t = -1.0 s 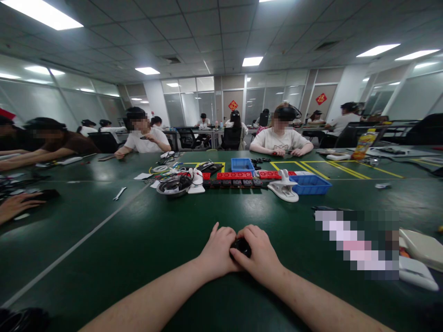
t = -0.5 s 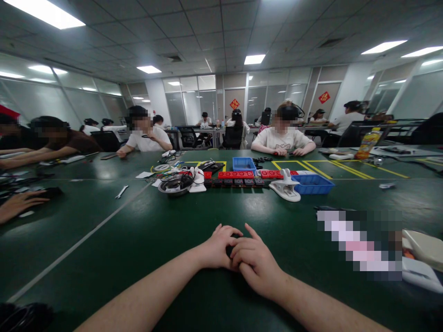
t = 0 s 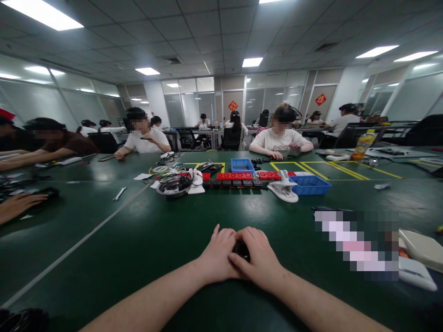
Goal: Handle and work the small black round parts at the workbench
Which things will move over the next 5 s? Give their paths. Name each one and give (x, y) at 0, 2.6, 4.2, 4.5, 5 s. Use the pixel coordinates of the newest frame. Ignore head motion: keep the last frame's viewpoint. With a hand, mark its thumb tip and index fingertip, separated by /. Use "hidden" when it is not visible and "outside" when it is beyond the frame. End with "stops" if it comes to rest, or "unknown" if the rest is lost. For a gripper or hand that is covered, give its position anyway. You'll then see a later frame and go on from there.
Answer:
left hand: (249, 277)/(245, 240) (251, 275)/(243, 246) (245, 277)/(249, 237) (248, 281)/(244, 242) (240, 273)/(245, 253)
right hand: (232, 254)/(235, 243) (248, 256)/(245, 231) (247, 283)/(239, 283) (233, 252)/(240, 243) (242, 262)/(233, 258)

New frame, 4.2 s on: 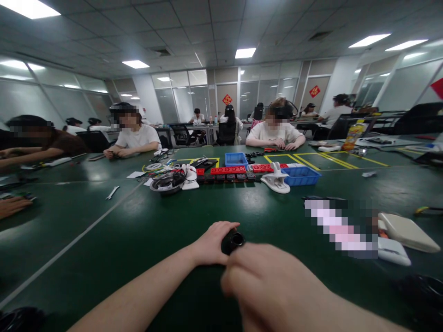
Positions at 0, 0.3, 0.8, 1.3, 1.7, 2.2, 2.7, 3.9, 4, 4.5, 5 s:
black round threaded plastic fitting: (233, 242) (232, 238) (228, 246) (232, 244) (234, 238) (231, 238) (224, 245) (233, 238) (232, 240) (222, 245) (233, 240)
left hand: (237, 265)/(241, 227) (239, 268)/(236, 232) (232, 261)/(237, 243) (234, 267)/(240, 230) (239, 255)/(235, 235) (234, 251)/(235, 233) (230, 262)/(232, 247) (239, 257)/(234, 237) (238, 257)/(233, 238) (231, 265)/(236, 249) (239, 269)/(240, 233)
right hand: (233, 268)/(226, 269) (225, 242)/(232, 233) (233, 250)/(224, 248) (227, 253)/(225, 235) (227, 244)/(232, 232) (230, 242)/(227, 232) (236, 257)/(233, 267) (228, 240)/(233, 236) (228, 241)/(232, 237) (235, 258)/(230, 269) (225, 246)/(228, 234)

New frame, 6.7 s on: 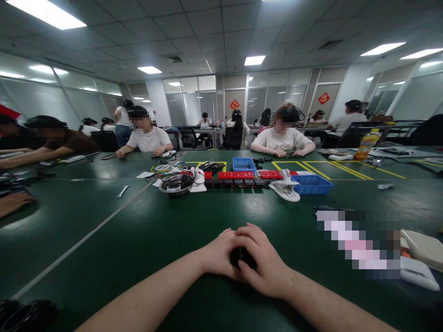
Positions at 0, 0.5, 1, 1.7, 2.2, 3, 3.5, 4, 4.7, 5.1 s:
black round threaded plastic fitting: (241, 257) (244, 246) (243, 248) (233, 252) (243, 246) (240, 247) (232, 252) (243, 247) (243, 246) (238, 252)
left hand: (242, 278)/(255, 244) (252, 269)/(246, 246) (245, 266)/(244, 248) (239, 272)/(249, 249) (250, 270)/(243, 246) (241, 265)/(246, 246) (239, 274)/(244, 255) (251, 278)/(246, 244) (250, 269)/(243, 245) (240, 268)/(244, 251)
right hand: (244, 262)/(234, 249) (240, 243)/(245, 243) (240, 246)/(243, 244) (248, 264)/(235, 262) (239, 245)/(243, 242) (243, 249)/(240, 244) (249, 266)/(240, 276) (236, 252)/(241, 245) (238, 249)/(242, 245) (245, 258)/(237, 252)

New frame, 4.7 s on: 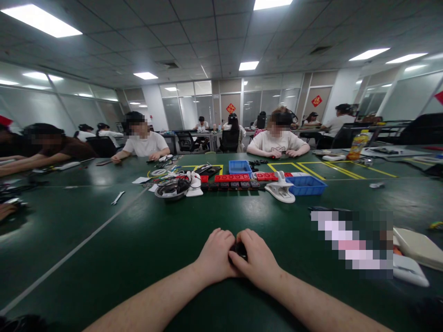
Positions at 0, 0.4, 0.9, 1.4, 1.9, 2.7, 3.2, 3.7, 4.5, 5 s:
black round threaded plastic fitting: (239, 250) (233, 256) (229, 260) (240, 249) (239, 249) (227, 256) (237, 251) (240, 251) (235, 256) (240, 248)
left hand: (246, 273)/(239, 248) (235, 272)/(240, 254) (234, 278)/(244, 249) (246, 270)/(242, 247) (246, 272)/(244, 245) (236, 275)/(242, 255) (246, 280)/(241, 245) (242, 273)/(238, 253) (239, 277)/(245, 244) (245, 269)/(237, 249)
right hand: (234, 253)/(237, 249) (240, 261)/(232, 256) (236, 272)/(225, 261) (235, 248)/(238, 245) (235, 249)/(238, 245) (242, 273)/(233, 287) (233, 253)/(236, 247) (233, 250)/(240, 248) (238, 262)/(229, 249) (234, 246)/(240, 243)

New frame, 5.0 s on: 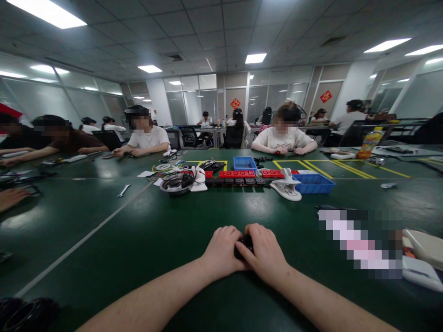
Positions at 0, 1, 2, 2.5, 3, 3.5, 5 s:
black round threaded plastic fitting: (245, 244) (233, 252) (246, 246) (238, 252) (242, 248) stops
left hand: (250, 265)/(242, 245) (244, 272)/(251, 249) (250, 266)/(244, 246) (239, 267)/(246, 251) (249, 273)/(248, 236) (250, 264)/(243, 244) (250, 264)/(242, 245)
right hand: (239, 242)/(245, 239) (250, 262)/(237, 265) (238, 247)/(244, 243) (249, 262)/(235, 256) (236, 257)/(237, 237) (239, 244)/(243, 239) (240, 245)/(243, 243)

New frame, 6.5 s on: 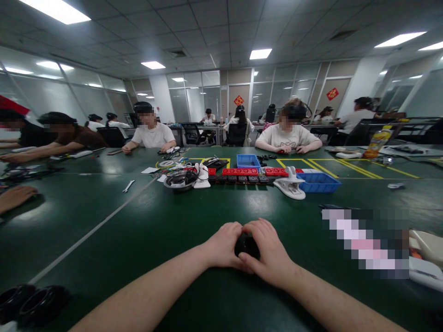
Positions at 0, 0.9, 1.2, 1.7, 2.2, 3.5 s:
left hand: (251, 269)/(249, 238) (250, 260)/(245, 244) (242, 262)/(246, 250) (248, 269)/(252, 233) (251, 259)/(247, 239) (253, 272)/(250, 239)
right hand: (241, 253)/(241, 235) (242, 242)/(246, 239) (249, 254)/(238, 250) (244, 250)/(239, 235) (244, 242)/(245, 239) (239, 250)/(242, 240)

